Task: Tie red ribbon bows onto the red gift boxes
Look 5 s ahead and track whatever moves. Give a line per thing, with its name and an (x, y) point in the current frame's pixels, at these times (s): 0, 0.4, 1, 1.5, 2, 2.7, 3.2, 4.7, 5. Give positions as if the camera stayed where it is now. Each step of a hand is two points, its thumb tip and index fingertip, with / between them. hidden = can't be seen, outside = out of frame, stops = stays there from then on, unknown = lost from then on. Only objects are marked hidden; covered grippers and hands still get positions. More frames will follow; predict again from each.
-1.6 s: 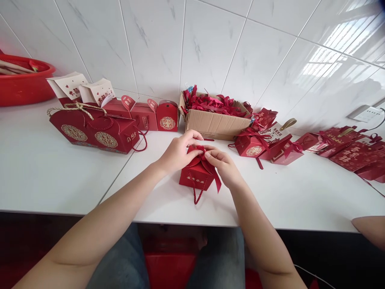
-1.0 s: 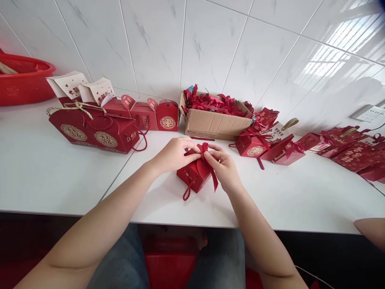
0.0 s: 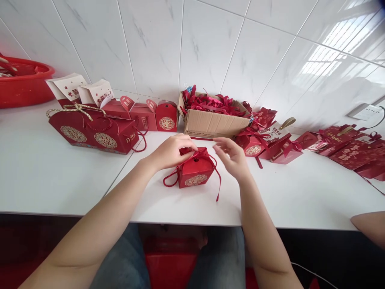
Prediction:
left hand: (196, 153)/(196, 155) (195, 151)/(195, 153) (189, 152)/(189, 154) (188, 149)/(194, 149) (191, 150)/(195, 152) (191, 149)/(190, 151) (190, 149)/(189, 151) (196, 165)/(201, 169) (184, 148)/(191, 157)
right hand: (216, 148)/(212, 143) (209, 152)/(197, 150) (215, 152)/(195, 147) (209, 155)/(191, 159) (211, 154)/(192, 158) (209, 157)/(193, 155) (209, 158)/(194, 154) (212, 152)/(205, 149) (211, 158)/(197, 155)

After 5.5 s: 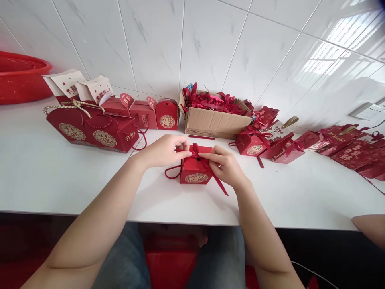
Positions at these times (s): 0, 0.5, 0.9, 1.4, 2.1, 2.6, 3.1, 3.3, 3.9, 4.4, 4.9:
left hand: (193, 153)/(185, 154) (195, 173)/(186, 176) (196, 177)/(186, 175) (196, 149)/(194, 151) (193, 145)/(192, 149) (194, 145)/(191, 148) (192, 153)/(194, 150) (191, 153)/(194, 149) (191, 151)/(194, 150) (191, 148)/(191, 149) (186, 146)/(189, 148)
right hand: (212, 159)/(197, 155) (209, 159)/(196, 156) (208, 159)/(195, 158) (207, 159)/(194, 162) (208, 160)/(193, 162) (208, 159)/(193, 155) (209, 159)/(195, 152) (211, 154)/(205, 138) (211, 158)/(200, 153) (210, 159)/(195, 157) (209, 160)/(195, 157)

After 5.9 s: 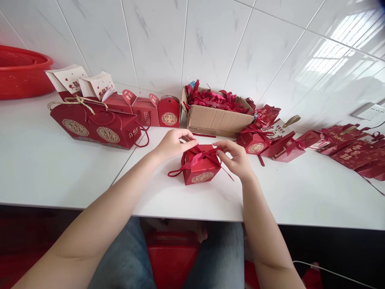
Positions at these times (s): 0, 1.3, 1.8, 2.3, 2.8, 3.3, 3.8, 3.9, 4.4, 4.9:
left hand: (199, 142)/(195, 144) (211, 156)/(206, 157) (208, 158)/(203, 160) (208, 158)/(203, 159) (193, 139)/(182, 152) (199, 166)/(187, 170) (199, 168)/(190, 168) (197, 169)/(189, 168) (194, 171)/(186, 169) (199, 144)/(187, 153)
right hand: (219, 152)/(213, 147) (221, 151)/(223, 150) (222, 151)/(224, 152) (221, 152)/(220, 151) (231, 147)/(227, 135) (208, 159)/(211, 142) (209, 156)/(210, 146) (209, 156)/(210, 148) (208, 157)/(210, 150) (219, 151)/(219, 136)

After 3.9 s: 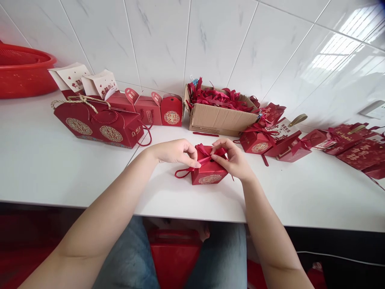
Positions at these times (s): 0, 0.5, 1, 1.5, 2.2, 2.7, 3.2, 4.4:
small red gift box with ribbon bow: (208, 167) (208, 167) (209, 166) (209, 166) (210, 166) (210, 167) (271, 162) (290, 161)
left hand: (201, 168)/(192, 168) (197, 171)/(189, 169) (203, 144)/(190, 152) (205, 152)/(203, 146) (204, 154)/(206, 148) (205, 154)/(206, 143) (207, 148)/(205, 142) (195, 140)/(190, 124)
right hand: (213, 156)/(214, 147) (212, 156)/(214, 149) (223, 151)/(223, 135) (224, 156)/(220, 137) (226, 147)/(228, 135) (228, 184)/(227, 138) (264, 168)/(307, 161) (208, 129)/(210, 128)

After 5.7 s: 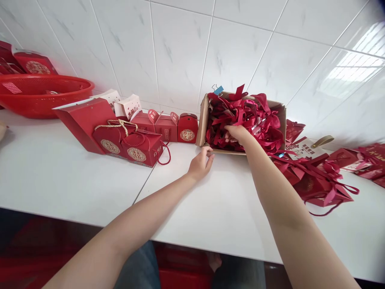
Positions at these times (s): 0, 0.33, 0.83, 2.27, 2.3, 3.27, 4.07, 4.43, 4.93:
cardboard box of red ribbons: (242, 124) (244, 125) (243, 126) (236, 128) stops
plain red paper gift bag: (86, 124) (86, 124) (86, 124) (73, 113) (67, 110) (222, 164) (226, 169) (233, 162) (226, 172)
gold handle strap: hidden hidden hidden (220, 168) (220, 168) hidden (236, 177) (244, 168) (242, 170)
left hand: (213, 156)/(212, 151) (213, 157)/(212, 150) (213, 157)/(212, 151) (58, 107)/(37, 97) (46, 102)/(22, 88) (222, 157)/(213, 143) (230, 151)/(226, 153) (229, 107)/(227, 110) (235, 118)/(229, 115)
right hand: (222, 125)/(221, 131) (240, 106)/(226, 114) (213, 133)/(213, 130) (233, 160)/(231, 159) (233, 160)/(231, 159) unknown

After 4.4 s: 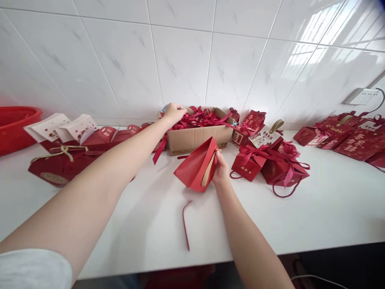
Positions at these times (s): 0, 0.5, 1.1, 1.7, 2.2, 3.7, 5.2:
plain red paper gift bag: (199, 166) (193, 176) (193, 177) (200, 177) (205, 179) (189, 213) (167, 212)
gold handle strap: (208, 170) (206, 173) (205, 172) (210, 177) (215, 191) (196, 205) (172, 216)
white printed wedding card: hidden hidden (192, 88) (170, 177) (171, 181) (153, 174) (164, 186)
left hand: (187, 112)/(187, 115) (201, 120)/(195, 119) (188, 81)/(185, 76) (168, 171)/(166, 168) (167, 197)/(174, 176) (157, 170)/(157, 166) (159, 174)/(157, 172)
right hand: (217, 151)/(215, 151) (213, 151)/(211, 152) (210, 153)/(208, 155) (216, 155)/(214, 155) (220, 159)/(219, 159) (184, 180)/(184, 177) (178, 183)/(174, 181)

